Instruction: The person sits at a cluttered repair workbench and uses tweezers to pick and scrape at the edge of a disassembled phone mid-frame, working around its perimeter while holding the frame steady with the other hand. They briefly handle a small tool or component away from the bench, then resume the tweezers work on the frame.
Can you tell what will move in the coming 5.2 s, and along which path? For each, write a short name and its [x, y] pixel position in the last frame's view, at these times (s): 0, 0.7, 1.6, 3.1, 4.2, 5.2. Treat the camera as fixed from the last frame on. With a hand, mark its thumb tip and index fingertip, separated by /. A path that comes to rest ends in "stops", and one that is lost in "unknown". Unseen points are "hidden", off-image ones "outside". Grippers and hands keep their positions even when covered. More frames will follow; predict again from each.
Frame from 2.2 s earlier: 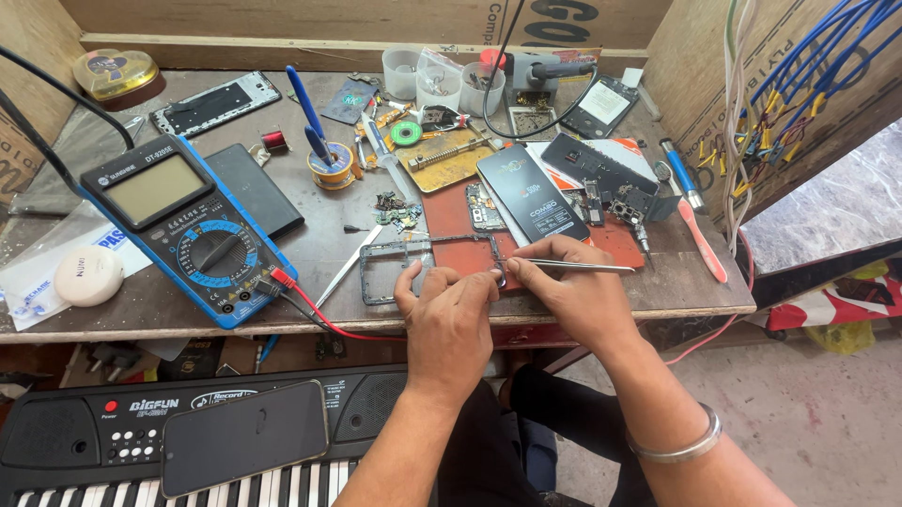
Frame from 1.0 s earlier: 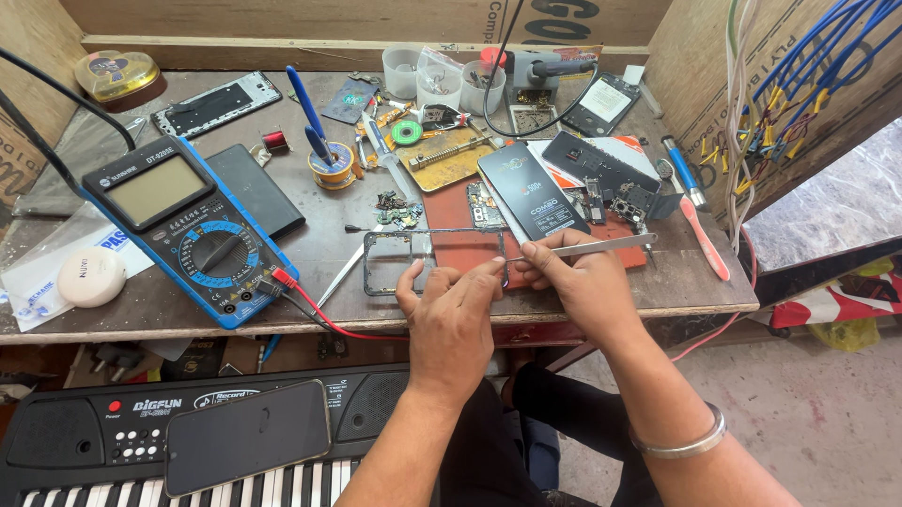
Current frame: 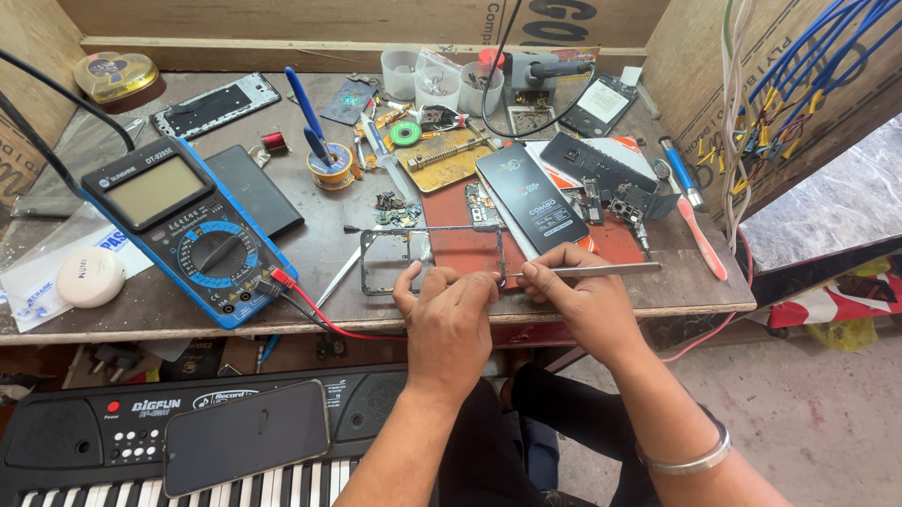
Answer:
long steel tweezers: [586, 270] [581, 266] [569, 298] [636, 383] [534, 327] [574, 295]
left hand: [482, 289]/[492, 294] [484, 292]/[496, 290] [483, 292]/[498, 286] [523, 369]/[517, 365] [380, 309]/[340, 297] [391, 297]/[347, 283]
right hand: [528, 268]/[531, 274] [528, 261]/[529, 263] [522, 281]/[524, 275] [574, 382]/[580, 373] [498, 314]/[503, 297] [506, 278]/[523, 274]

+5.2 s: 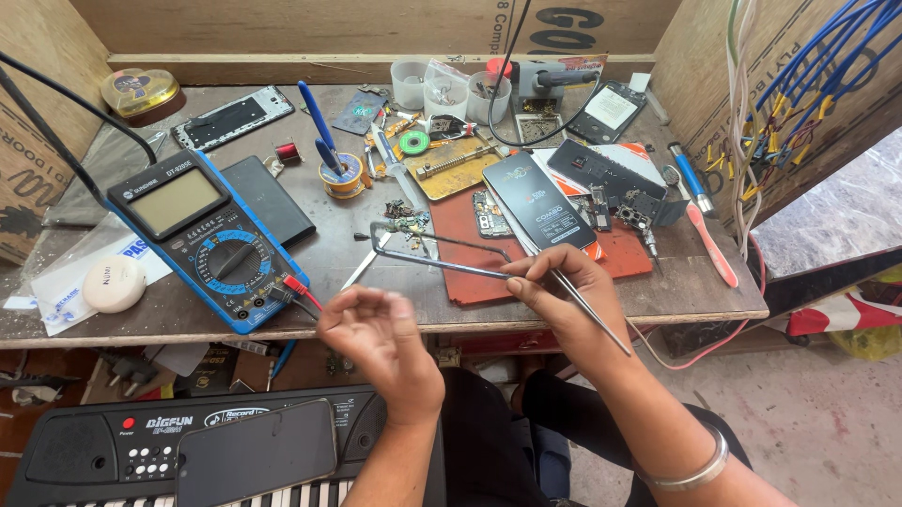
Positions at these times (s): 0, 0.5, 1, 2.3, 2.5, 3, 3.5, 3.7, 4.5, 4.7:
dark phone mid-frame: [443, 253] [412, 289] [415, 300] [413, 299] [415, 299] [416, 298] [414, 298] [417, 297] [411, 289] [412, 289]
long steel tweezers: [582, 301] [553, 318] [584, 321] [564, 311] [562, 303] [557, 295] stops
left hand: [400, 303]/[357, 289] [492, 309]/[405, 241] [480, 318]/[425, 254] stops
right hand: [515, 284]/[532, 280] [493, 313]/[510, 311] [538, 280]/[513, 265] [507, 299]/[510, 302] [502, 294]/[506, 297] [498, 290]/[501, 292] [492, 287]/[496, 287] [492, 284]/[490, 280] [501, 282]/[503, 271] [501, 283]/[500, 274]

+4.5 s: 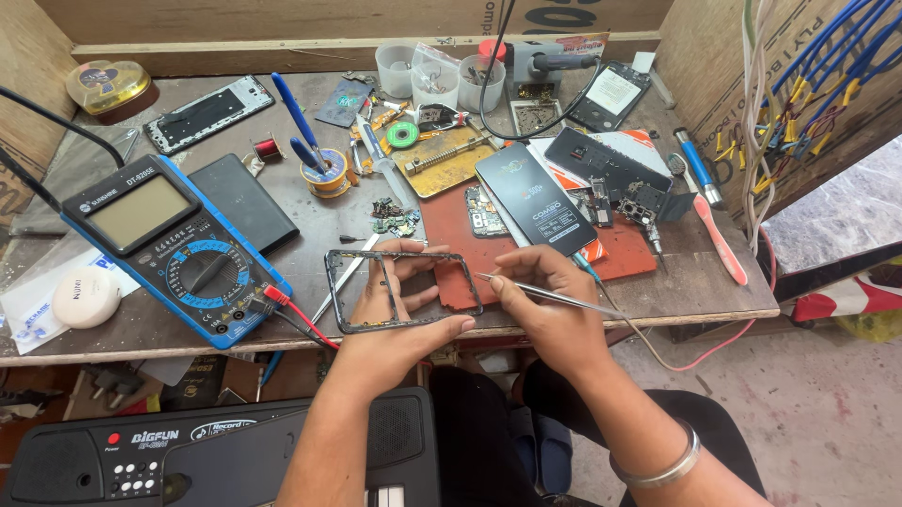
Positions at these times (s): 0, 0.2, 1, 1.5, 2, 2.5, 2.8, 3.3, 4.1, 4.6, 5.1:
dark phone mid-frame: [403, 290] [405, 291] [403, 293] [402, 280] [405, 266] [412, 249] [416, 260] [418, 271] [417, 274] stops
long steel tweezers: [555, 297] [554, 292] [588, 301] [592, 302] [540, 324] [529, 349] [529, 347] [571, 327] [566, 293] [571, 289] [555, 294]
left hand: [470, 323]/[420, 249] [472, 322]/[420, 249] [472, 325]/[421, 249] [467, 318]/[410, 230] [452, 302]/[431, 245] [448, 288]/[412, 238] [421, 280]/[383, 288] [482, 309]/[475, 290] [492, 304]/[489, 290] [491, 302]/[492, 291] [486, 298]/[493, 286]
right hand: [498, 280]/[500, 269] [497, 281]/[497, 272] [559, 255]/[514, 268] [574, 261]/[521, 279] [491, 318]/[492, 299] [493, 322]/[489, 316] [498, 323]/[490, 316] [527, 290]/[516, 277] [511, 276]/[511, 273] [514, 270]/[513, 270] [500, 273]/[506, 270]

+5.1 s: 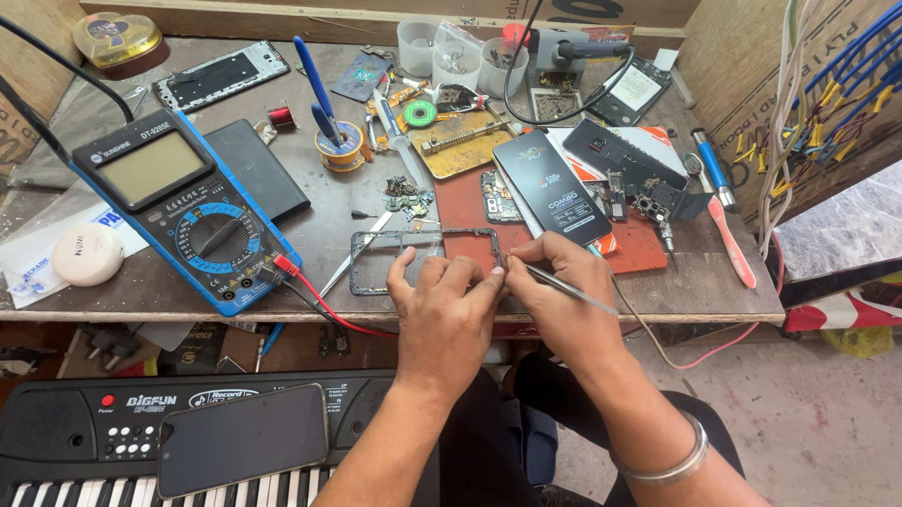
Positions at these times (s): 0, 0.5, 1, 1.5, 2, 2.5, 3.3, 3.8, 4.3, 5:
long steel tweezers: [562, 286] [552, 296] [553, 299] [544, 301] [543, 294] [559, 281] [582, 265] [577, 281] [558, 296] [559, 292]
left hand: [493, 286]/[500, 274] [493, 287]/[498, 276] [491, 288]/[489, 280] [493, 288]/[491, 268] [493, 291]/[491, 268] [490, 290]/[486, 263] [489, 290]/[487, 267] [491, 290]/[488, 275] stops

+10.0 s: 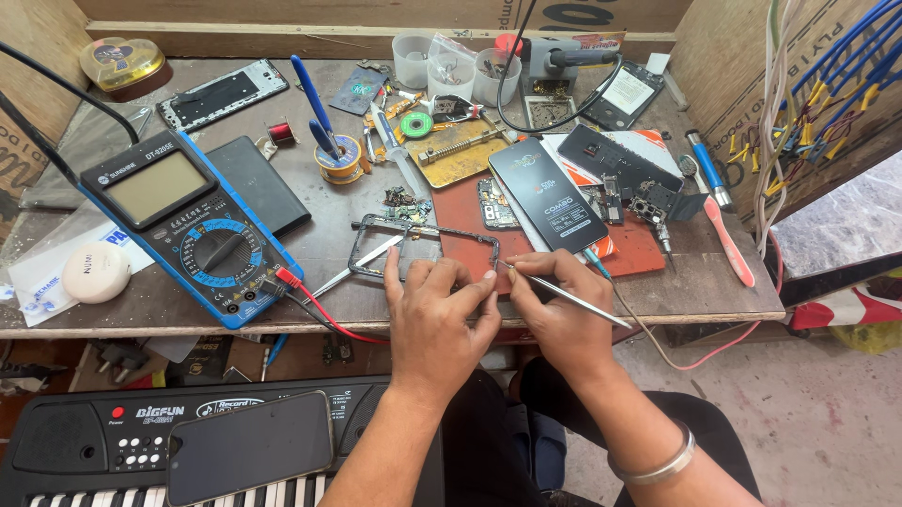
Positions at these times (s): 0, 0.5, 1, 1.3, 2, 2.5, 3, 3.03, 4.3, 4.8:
long steel tweezers: [565, 294] [565, 292] [566, 291] [555, 289] [565, 287] [550, 286] [565, 286] [563, 290] [546, 304] [569, 271]

